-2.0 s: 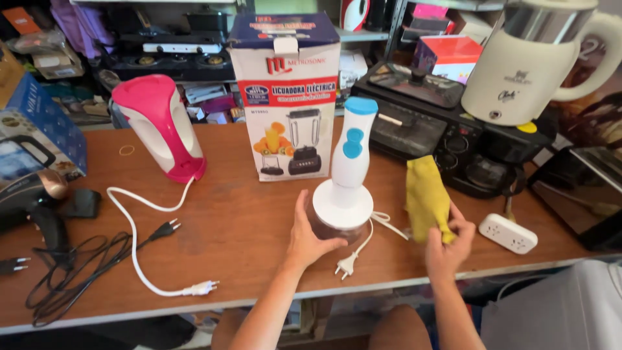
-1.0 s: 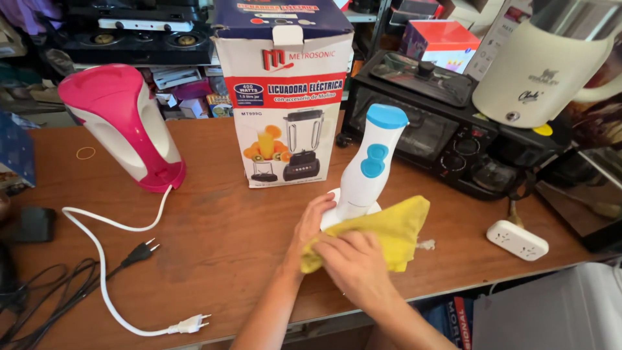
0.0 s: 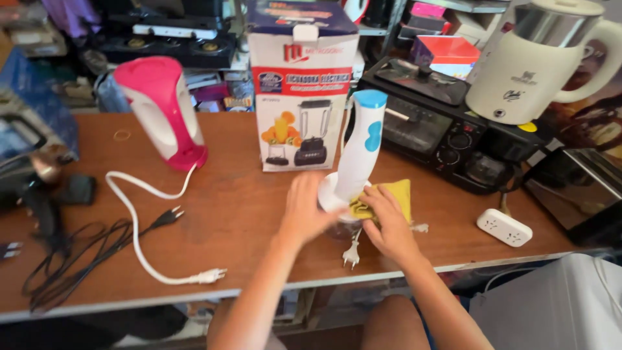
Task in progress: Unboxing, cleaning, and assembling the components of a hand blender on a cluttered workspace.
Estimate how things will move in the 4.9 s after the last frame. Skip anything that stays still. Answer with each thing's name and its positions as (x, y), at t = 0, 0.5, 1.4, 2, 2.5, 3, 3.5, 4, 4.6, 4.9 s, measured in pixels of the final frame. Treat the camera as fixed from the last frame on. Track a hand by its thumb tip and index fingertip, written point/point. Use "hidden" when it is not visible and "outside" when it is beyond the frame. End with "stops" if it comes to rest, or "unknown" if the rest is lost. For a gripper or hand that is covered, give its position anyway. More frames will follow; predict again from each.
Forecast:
white and blue hand blender motor unit: (361, 144) (361, 140) (362, 142) (353, 142) (299, 138) (255, 155) (256, 176) (255, 193) (257, 204) (247, 211)
clear plastic chopper bowl: (343, 226) (334, 224) (345, 224) (344, 225) (350, 219) (361, 199) (369, 223) (362, 243) (368, 259) (362, 257)
round white chopper lid: (342, 196) (353, 197) (356, 203) (352, 201) (341, 194) (330, 189) (336, 211) (330, 230) (334, 246) (330, 249)
yellow cleaning cloth: (387, 201) (384, 232) (448, 246) (456, 245) (457, 238) stops
chopper blade with white shaft: hidden hidden hidden hidden hidden (359, 203) (368, 223) (362, 246) (367, 259) (364, 260)
left hand: (350, 215)/(327, 181) (363, 201)/(354, 183) (383, 209)/(358, 172) (368, 202)/(347, 173) (351, 193)/(333, 168) (333, 180)/(327, 156) (279, 182)/(290, 163) (269, 197)/(291, 187) (261, 199)/(275, 190) (250, 212)/(254, 191)
right hand: (365, 220)/(362, 199) (355, 234)/(345, 209) (404, 228)/(403, 211) (403, 227)/(404, 210) (401, 212)/(407, 198) (408, 207)/(408, 184) (386, 255)/(396, 190) (376, 283)/(396, 217) (372, 312)/(415, 245) (400, 286)/(399, 213)

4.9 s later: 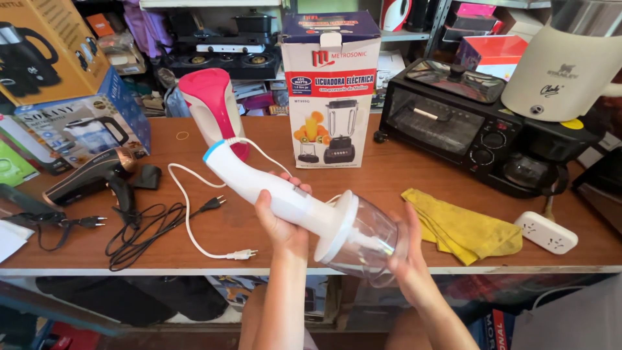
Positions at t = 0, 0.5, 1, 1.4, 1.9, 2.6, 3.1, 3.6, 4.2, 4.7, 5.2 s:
white and blue hand blender motor unit: (266, 192) (267, 185) (266, 189) (273, 193) (278, 184) (267, 171) (296, 184) (291, 192) (297, 182) (300, 181) (300, 192)
clear plastic chopper bowl: (367, 240) (370, 245) (368, 235) (380, 250) (380, 250) (409, 271) hidden hidden hidden (411, 254) (395, 251)
round white chopper lid: (335, 227) (336, 229) (338, 224) (344, 233) (350, 230) (403, 252) (417, 280) (444, 263) (429, 277) (427, 218) (408, 213)
chopper blade with white shaft: (366, 240) (367, 245) (366, 235) (374, 249) hidden hidden hidden hidden hidden (410, 249) (395, 248)
left hand: (267, 191)/(274, 176) (267, 190)/(279, 172) (264, 188)/(275, 177) (272, 194)/(285, 182) (286, 193)/(292, 172) (252, 167)/(276, 163) (300, 179)/(286, 182) (297, 182)/(282, 188) (308, 192)/(280, 180) (329, 205)/(310, 183) (386, 278)/(376, 219)
right hand: (393, 262)/(407, 203) (392, 244)/(380, 228) (382, 283)/(407, 220) (379, 287)/(426, 236) (406, 249)/(400, 215) (442, 286)/(427, 264) (454, 336)/(433, 312) (444, 311)/(410, 294) (445, 282)/(393, 259) (434, 251)/(379, 238) (422, 244)/(376, 228)

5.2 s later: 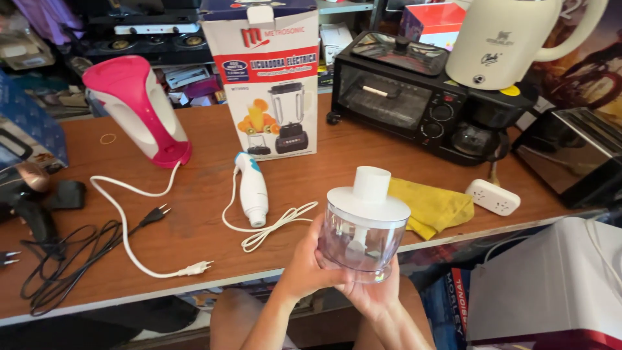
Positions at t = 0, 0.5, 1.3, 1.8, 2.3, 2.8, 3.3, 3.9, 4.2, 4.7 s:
clear plastic chopper bowl: (359, 242) (329, 242) (326, 237) (347, 244) (342, 249) (323, 250) (334, 242) (311, 198) (308, 202) (298, 200)
round white chopper lid: (368, 200) (358, 222) (369, 232) (381, 233) (376, 239) (365, 244) (369, 237) (358, 198) (377, 176) (351, 177)
chopper blade with white shaft: (359, 238) (325, 245) (327, 241) (342, 248) (340, 251) (326, 257) (332, 249) (320, 211) (312, 215) (302, 210)
left hand: (352, 275)/(336, 211) (341, 279)/(310, 210) (315, 271)/(286, 207) (349, 281)/(307, 219) (337, 287)/(299, 223) (308, 252)/(299, 215) (328, 273)/(296, 215) (290, 209)/(280, 179) (268, 208)/(287, 172) (254, 199)/(285, 171)
right hand: (385, 229)/(338, 219) (385, 231)/(393, 187) (377, 211)/(361, 214) (376, 209)/(368, 216) (384, 214)/(375, 223) (382, 235)/(373, 226) (384, 215)/(371, 227) (381, 182)/(371, 187) (387, 179)/(394, 175) (347, 183)/(357, 159)

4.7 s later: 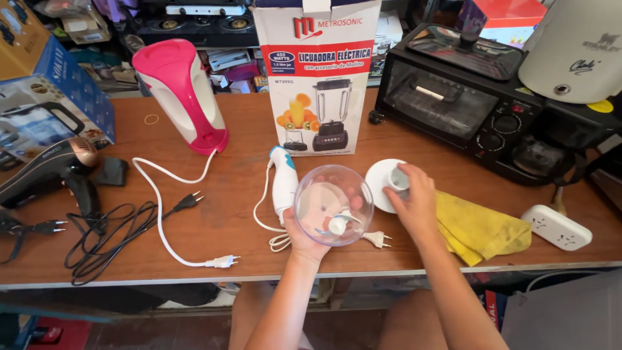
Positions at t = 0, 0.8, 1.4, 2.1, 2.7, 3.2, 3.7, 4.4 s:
clear plastic chopper bowl: (331, 206) (341, 225) (331, 213) (335, 221) (333, 214) (334, 214) (338, 215) (375, 249)
yellow cleaning cloth: (476, 228) (476, 228) (476, 228) (476, 228) (476, 228) (461, 222) (481, 177) (392, 250)
chopper blade with white shaft: (338, 225) (329, 245) (438, 183) (448, 194) stops
left hand: (286, 201)/(321, 174) (301, 215)/(327, 177) (291, 212)/(318, 178) (294, 212)/(328, 177) (290, 209)/(320, 181) (294, 210)/(318, 186) (295, 210)/(325, 176) (346, 256)/(354, 197)
right hand: (385, 190)/(400, 166) (346, 244)/(345, 232) (442, 194)/(439, 191) (529, 221)/(579, 205) (454, 220)/(462, 196) (457, 210)/(474, 205) (495, 202)/(510, 198) (389, 292)/(361, 254)

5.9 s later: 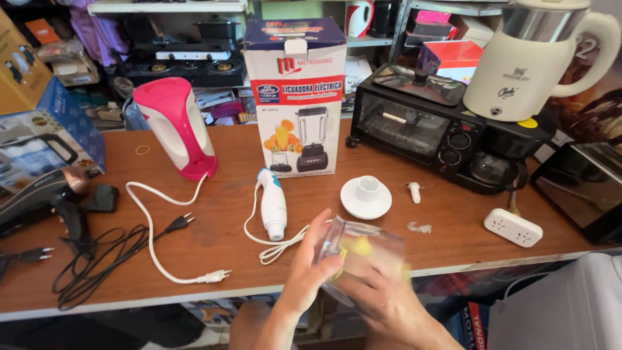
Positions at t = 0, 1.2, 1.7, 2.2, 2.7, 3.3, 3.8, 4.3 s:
clear plastic chopper bowl: (361, 262) (354, 263) (366, 271) (324, 248) (309, 243) (315, 254) (321, 261) (345, 283)
yellow cleaning cloth: (366, 258) (357, 285) (395, 296) (382, 270) (463, 233) (474, 221) stops
left hand: (340, 258)/(330, 214) (332, 260)/(331, 213) (351, 303)/(345, 239) (303, 255)/(291, 213) (269, 239)/(307, 209) (281, 240)/(313, 219) (296, 243)/(327, 236) (302, 262)/(332, 247)
right hand: (347, 290)/(331, 277) (361, 312)/(341, 299) (410, 281)/(391, 264) (382, 303)/(364, 279) (428, 245)/(434, 225) (409, 218)/(415, 200) (383, 216)/(382, 201) (402, 199)/(409, 182)

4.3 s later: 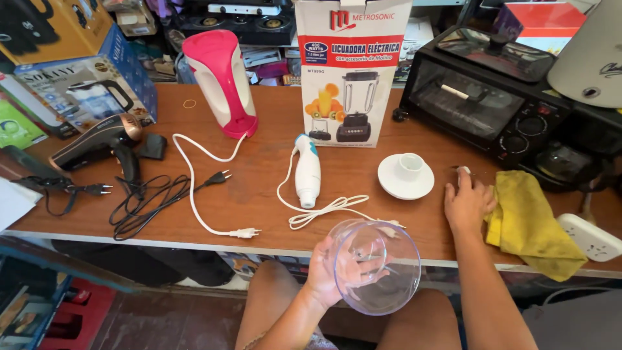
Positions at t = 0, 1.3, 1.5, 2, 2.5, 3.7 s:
clear plastic chopper bowl: (373, 265) (365, 251) (375, 246) (449, 241) (425, 233) (398, 223)
round white chopper lid: (406, 175) (406, 175) (406, 175) (406, 175) (406, 175) (424, 180)
chopper blade with white shaft: (464, 174) (472, 220) (466, 232) (524, 245) (490, 223) (478, 199)
left hand: (331, 239)/(364, 227) (331, 233)/(359, 226) (343, 227)/(373, 221) (406, 222)/(418, 225) (386, 218)/(393, 211) (438, 183)/(438, 141)
right hand: (448, 186)/(460, 169) (478, 226)/(462, 207) (462, 244)/(461, 230) (516, 251)/(526, 244) (482, 230)/(488, 224) (473, 205)/(481, 199)

